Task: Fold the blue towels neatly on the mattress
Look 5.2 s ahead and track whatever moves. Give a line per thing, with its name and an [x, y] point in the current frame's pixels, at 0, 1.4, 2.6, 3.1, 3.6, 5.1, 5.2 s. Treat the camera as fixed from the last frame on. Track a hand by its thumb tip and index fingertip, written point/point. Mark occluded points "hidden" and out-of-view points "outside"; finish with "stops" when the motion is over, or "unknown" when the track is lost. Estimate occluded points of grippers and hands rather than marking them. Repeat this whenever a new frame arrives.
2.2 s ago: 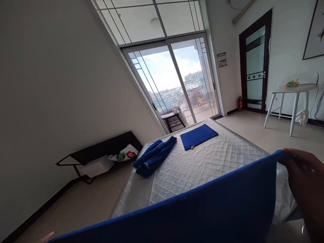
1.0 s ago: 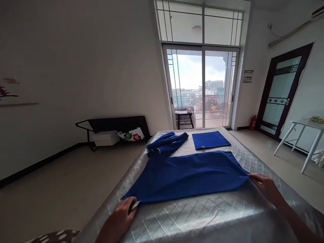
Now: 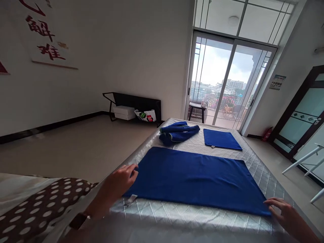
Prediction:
left hand: [139, 167]/[142, 166] [157, 153]/[154, 149] [162, 153]/[161, 148] stops
right hand: [264, 203]/[260, 204] [232, 163]/[235, 159] [182, 161]/[186, 154] [234, 164]/[237, 159] [226, 157]/[230, 152] [205, 171]/[211, 162] [200, 170]/[206, 159]

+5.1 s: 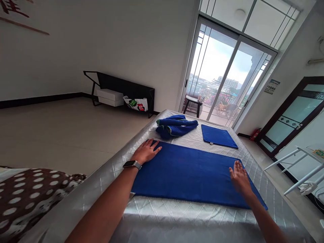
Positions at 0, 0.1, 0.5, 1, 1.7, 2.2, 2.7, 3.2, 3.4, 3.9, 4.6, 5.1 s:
left hand: [160, 147]/[158, 140] [160, 147]/[158, 140] [159, 148]/[157, 141] [159, 147]/[158, 141] [159, 148]/[157, 141] [159, 148]/[156, 141] [158, 148]/[156, 141] [159, 148]/[156, 141] [159, 148]/[156, 141] [158, 148]/[155, 141] [154, 147]/[151, 142] [200, 162]/[199, 154]
right hand: [204, 167]/[210, 158] [200, 166]/[206, 155] [162, 172]/[172, 159] [224, 176]/[227, 171] [182, 158]/[185, 151] [202, 156]/[205, 151] unknown

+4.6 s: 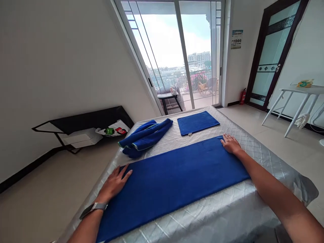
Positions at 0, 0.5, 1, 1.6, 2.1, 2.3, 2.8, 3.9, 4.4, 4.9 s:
blue towel: [181, 175] [181, 175] [181, 175] [181, 175] [181, 175] [181, 175] [181, 175] [180, 172] [186, 167] [187, 169]
left hand: [128, 170]/[126, 165] [183, 159]/[181, 151] [125, 173]/[123, 167] [131, 200]/[132, 186] [116, 211]/[118, 193] [124, 197]/[124, 185] [113, 207]/[123, 195] [159, 171]/[156, 166] [231, 136]/[224, 138] [226, 135]/[225, 137]
right hand: [221, 139]/[222, 134] [221, 140]/[220, 135] [221, 140]/[221, 134] [221, 140]/[221, 135] [221, 139]/[221, 134] [221, 139]/[221, 134] [223, 138]/[222, 133] [251, 168]/[251, 171] [257, 167]/[257, 172] [257, 165]/[258, 170]

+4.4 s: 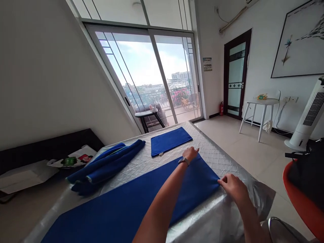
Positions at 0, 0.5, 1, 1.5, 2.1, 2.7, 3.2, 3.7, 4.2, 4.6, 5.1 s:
blue towel: [152, 194] [155, 195] [151, 199] [133, 213] [134, 213] [140, 212] [141, 212] [130, 218] [108, 200] [96, 192] [116, 189]
left hand: [201, 150]/[195, 153] [198, 149]/[197, 151] [194, 140]/[193, 144] [148, 156]/[145, 162] [86, 192]/[83, 197] [81, 207]/[83, 206] [82, 205]/[82, 207] [75, 204]/[72, 208] outside outside outside
right hand: [220, 180]/[220, 185] [219, 177]/[220, 183] [210, 169]/[214, 175] [122, 229]/[125, 234] outside outside [107, 219]/[108, 222] [145, 170]/[151, 171] [129, 151]/[142, 147] [135, 129]/[147, 127] [154, 145]/[164, 142]

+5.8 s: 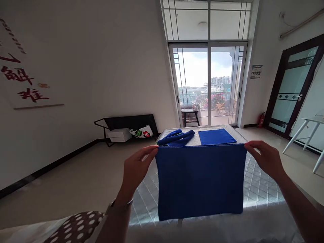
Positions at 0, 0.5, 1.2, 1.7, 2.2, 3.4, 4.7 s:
blue towel: [201, 182] [200, 185] [200, 194] [198, 177] [198, 173] stops
left hand: [158, 148]/[157, 147] [136, 161]/[136, 160] [168, 164]/[168, 163] [178, 155]/[177, 157] [176, 157]/[177, 157] [195, 161]/[193, 156] [210, 163]/[209, 158]
right hand: [245, 145]/[244, 144] [268, 161]/[272, 159] [231, 160]/[230, 161] [218, 150]/[216, 151] [216, 151]/[215, 152] [212, 157]/[213, 152] [211, 158]/[212, 152]

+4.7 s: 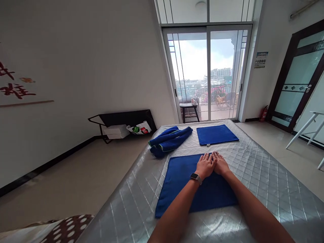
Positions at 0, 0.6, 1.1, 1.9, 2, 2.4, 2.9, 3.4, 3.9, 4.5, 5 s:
left hand: [209, 164]/[209, 158] [178, 160]/[175, 156] [178, 159]/[173, 155] [186, 175]/[181, 167] [179, 177]/[174, 169] [177, 180]/[172, 171] [215, 182]/[210, 169] [184, 188]/[180, 176] [181, 189]/[176, 177] [213, 169]/[209, 162] [181, 168]/[175, 162]
right hand: [211, 159]/[211, 152] [210, 158]/[212, 151] [212, 163]/[215, 156] [212, 163]/[215, 155] [212, 163]/[215, 155] [214, 175]/[216, 165] [217, 181]/[217, 169] [216, 181]/[218, 169] [213, 171]/[216, 161] [212, 167]/[214, 159] [212, 167]/[215, 159]

